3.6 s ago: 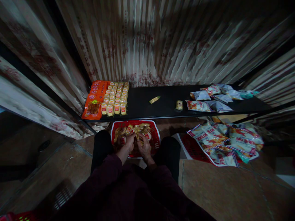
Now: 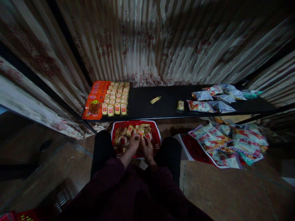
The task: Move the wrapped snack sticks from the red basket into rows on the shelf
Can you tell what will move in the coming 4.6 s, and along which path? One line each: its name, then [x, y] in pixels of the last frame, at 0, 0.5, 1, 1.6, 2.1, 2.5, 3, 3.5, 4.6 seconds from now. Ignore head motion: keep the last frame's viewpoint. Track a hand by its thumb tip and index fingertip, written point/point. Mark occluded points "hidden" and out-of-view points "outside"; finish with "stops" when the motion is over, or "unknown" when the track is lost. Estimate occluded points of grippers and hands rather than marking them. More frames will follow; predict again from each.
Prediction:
yellow wrapped snack with red label: [141, 133] [142, 131] [143, 127] [141, 117] [140, 111] [138, 104] [137, 99] [137, 94] [136, 88]
left hand: [140, 139]/[140, 137] [140, 138]/[139, 134] [139, 133]/[140, 129] [139, 125]/[140, 120] [136, 119]/[138, 114] [136, 111]/[137, 107] [136, 105]/[136, 101] [137, 99]/[136, 97] [136, 92]/[137, 91]
right hand: [143, 139]/[143, 137] [144, 137]/[143, 134] [145, 133]/[144, 129] [144, 123]/[143, 120] [142, 116]/[141, 113] [141, 109]/[140, 107] [139, 104]/[138, 102] [138, 99]/[138, 97] [138, 93]/[138, 91]

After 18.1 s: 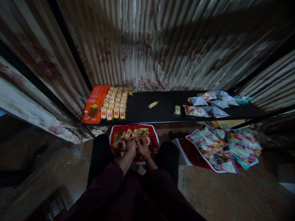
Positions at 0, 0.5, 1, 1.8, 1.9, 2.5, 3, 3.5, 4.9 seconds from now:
yellow wrapped snack with red label: hidden [137, 140] [137, 138] [139, 133] [140, 131] [138, 123] [136, 117] [135, 112] [134, 100]

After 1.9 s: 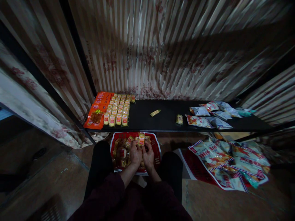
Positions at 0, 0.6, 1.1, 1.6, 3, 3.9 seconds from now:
yellow wrapped snack with red label: [142, 139] [140, 131] [139, 125] [137, 119] [136, 108] [135, 104]
left hand: [137, 147]/[140, 143] [138, 137]/[139, 134] [136, 131]/[137, 127] [134, 125]/[136, 121] [136, 112]/[136, 110] [136, 106]/[136, 105]
right hand: [143, 146]/[144, 142] [143, 136]/[143, 134] [141, 129]/[141, 128] [140, 123]/[139, 122] [137, 113]/[138, 111] [137, 107]/[138, 105]

